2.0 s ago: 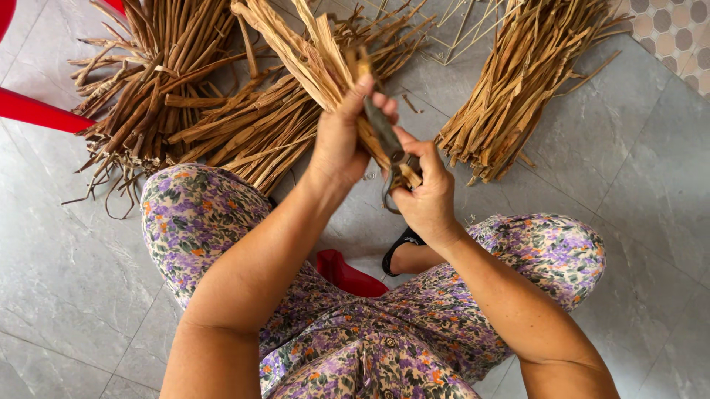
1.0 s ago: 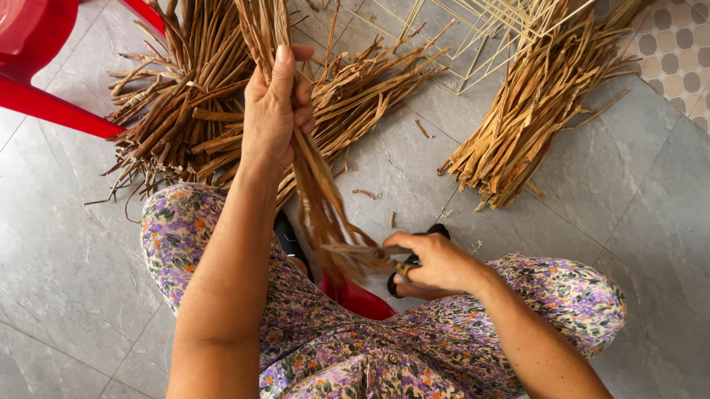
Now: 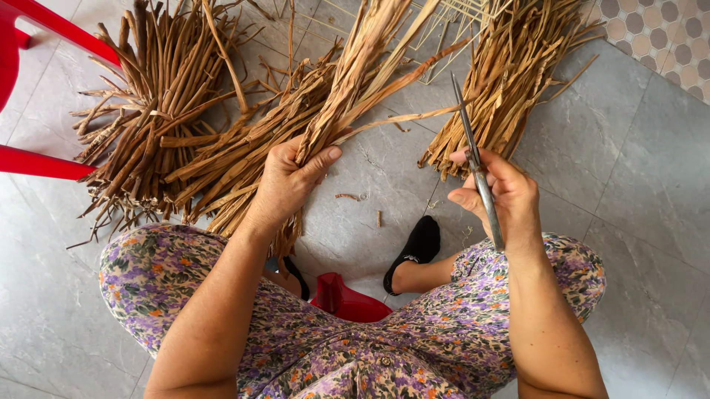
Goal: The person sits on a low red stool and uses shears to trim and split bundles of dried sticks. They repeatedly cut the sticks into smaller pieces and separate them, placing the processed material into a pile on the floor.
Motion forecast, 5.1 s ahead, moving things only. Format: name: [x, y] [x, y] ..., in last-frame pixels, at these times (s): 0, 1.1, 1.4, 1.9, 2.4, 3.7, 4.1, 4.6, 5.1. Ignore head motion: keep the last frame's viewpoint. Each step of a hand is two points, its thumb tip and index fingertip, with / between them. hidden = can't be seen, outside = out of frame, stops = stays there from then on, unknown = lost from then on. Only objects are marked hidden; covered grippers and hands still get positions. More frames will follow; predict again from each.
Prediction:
metal shears: [475, 162] [491, 156] [484, 159] [476, 164] [471, 165] [455, 169] [448, 168] [473, 160] [472, 160]
bundle of thin dried stalks: [327, 124] [339, 130] [360, 136] [363, 134] [366, 144] [345, 133] [355, 143] [355, 138] [358, 146]
left hand: [338, 152]/[331, 163] [342, 164]/[328, 178] [347, 175]/[331, 187] [343, 171]/[327, 191] [346, 176]/[326, 196] [334, 159]/[340, 111] [342, 164]/[350, 118] [336, 161]/[347, 115] [343, 163]/[353, 123]
right hand: [449, 194]/[460, 153] [454, 182]/[470, 149] [454, 191]/[470, 146] [454, 191]/[472, 150] [451, 195]/[470, 153] [439, 201]/[452, 161] [431, 201]/[443, 162] [448, 191]/[460, 155] [447, 185]/[460, 154]

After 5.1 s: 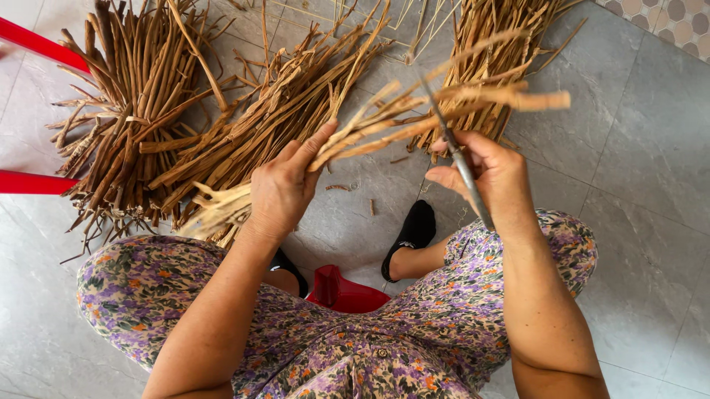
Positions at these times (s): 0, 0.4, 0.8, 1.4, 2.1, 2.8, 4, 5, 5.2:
metal shears: [455, 146] [486, 130] [469, 144] [465, 144] [483, 131] [511, 117] [466, 123] [506, 109] [451, 119]
bundle of thin dried stalks: [338, 142] [316, 120] [329, 129] [321, 127] [311, 122] [322, 130] [237, 132] [218, 116] [185, 125]
left hand: [326, 161]/[330, 120] [316, 150]/[317, 131] [323, 158]/[326, 139] [318, 154]/[319, 156] [311, 150]/[313, 154] [317, 162]/[311, 178] [237, 145]/[261, 155] [219, 121]/[234, 144] [190, 104]/[214, 95]
right hand: [432, 174]/[442, 141] [457, 151]/[472, 119] [438, 165]/[452, 136] [436, 166]/[449, 139] [446, 154]/[462, 133] [466, 145]/[482, 118] [449, 149]/[445, 118] [463, 134]/[484, 103] [419, 157]/[436, 109]

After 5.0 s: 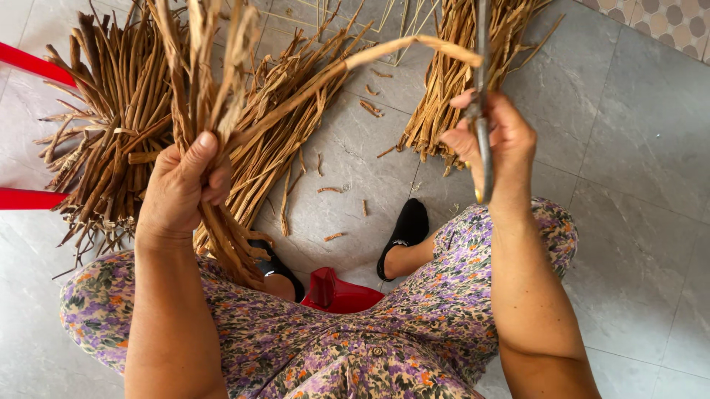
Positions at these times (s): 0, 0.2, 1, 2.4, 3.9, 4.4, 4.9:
metal shears: [480, 105] [428, 118] [437, 153] [671, 177] [549, 107] [557, 99] [547, 98]
bundle of thin dried stalks: [203, 127] [171, 137] [409, 136] [466, 108] hidden hidden hidden
bundle of wide flat dried stalks: hidden hidden hidden hidden [212, 165] [167, 142] [277, 116]
left hand: [204, 133]/[221, 154] [174, 117]/[199, 108] [390, 235]/[350, 115] [477, 142]/[448, 115] [229, 167]/[223, 160] [191, 123]/[180, 112] [302, 136]/[292, 130]
right hand: [442, 132]/[460, 101] [401, 156]/[414, 109] [385, 177]/[395, 143] [684, 180]/[669, 172] [572, 108]/[549, 95] [553, 99]/[542, 85] [537, 99]/[526, 86]

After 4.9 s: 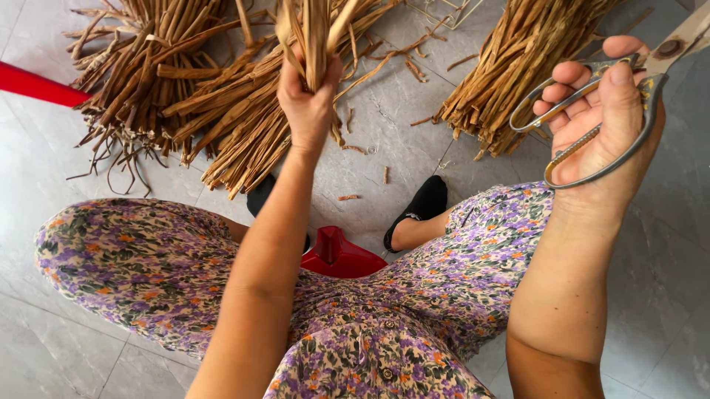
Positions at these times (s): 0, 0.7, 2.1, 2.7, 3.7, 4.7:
metal shears: [632, 80] [555, 72] [478, 92] [406, 118] [533, 123] [511, 101]
bundle of wide flat dried stalks: [313, 39] [328, 48] [319, 38] [337, 31] [307, 36] [326, 55]
left hand: [335, 70]/[325, 59] outside outside outside outside outside
right hand: [621, 78]/[610, 61] [501, 93]/[521, 67] [445, 112]/[464, 82] [386, 139]/[417, 107] [470, 143]/[520, 92] [447, 134]/[477, 94]

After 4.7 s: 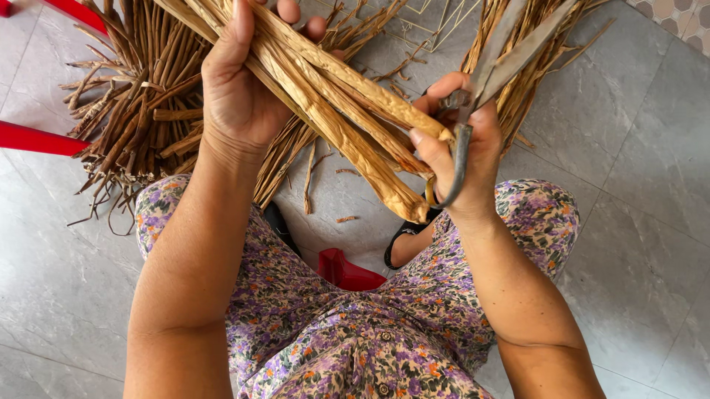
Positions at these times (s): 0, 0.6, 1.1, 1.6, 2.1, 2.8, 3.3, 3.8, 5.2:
metal shears: [468, 102] [503, 116] [452, 148] [446, 124] [442, 129] [454, 126] [448, 118] [476, 117] [464, 120]
bundle of wide flat dried stalks: [305, 78] [260, 44] [251, 36] [262, 38] [265, 41] [261, 42] [287, 59] [260, 45] [270, 55]
left hand: [227, 6]/[266, 15] [189, 2]/outside [168, 1]/outside [184, 12]/outside [192, 21]/outside [193, 17]/outside [233, 28]/[250, 11] [199, 19]/[216, 1] [217, 28]/[233, 8]
right hand: [418, 136]/[439, 99] [448, 133]/[475, 107] [412, 164]/[441, 125] [408, 150]/[447, 108] [407, 157]/[427, 129] [419, 148]/[446, 112] [413, 147]/[449, 109] [435, 138]/[458, 107] [426, 141]/[449, 115]

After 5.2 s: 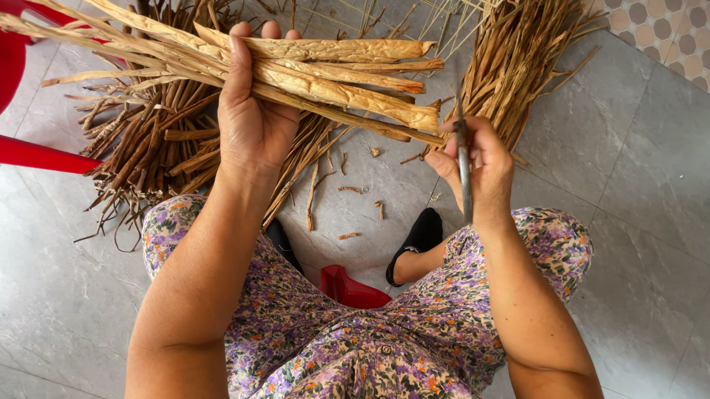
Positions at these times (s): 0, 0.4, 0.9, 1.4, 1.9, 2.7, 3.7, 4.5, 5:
metal shears: [461, 135] [456, 127] [461, 120] [457, 120] [460, 123] [484, 119] [363, 194] [480, 135] [507, 131]
bundle of wide flat dried stalks: [277, 72] [298, 79] [300, 84] [297, 82] [298, 81] [300, 82] [295, 103] [327, 98] [378, 116]
left hand: [229, 47]/[244, 29] [260, 52]/[275, 32] [284, 62]/[300, 49] [282, 60]/[297, 49] [282, 60]/[295, 45] [319, 75]/[328, 70] [282, 51]/[296, 51] [340, 120]/[348, 114] [356, 159]/[358, 144]
right hand: [426, 155]/[447, 130] [423, 150]/[442, 121] [425, 143]/[444, 120] [421, 146]/[443, 122] [425, 149]/[447, 115] [455, 130]/[476, 110] [354, 221]/[363, 192] [447, 164]/[474, 115] [467, 160]/[492, 127]

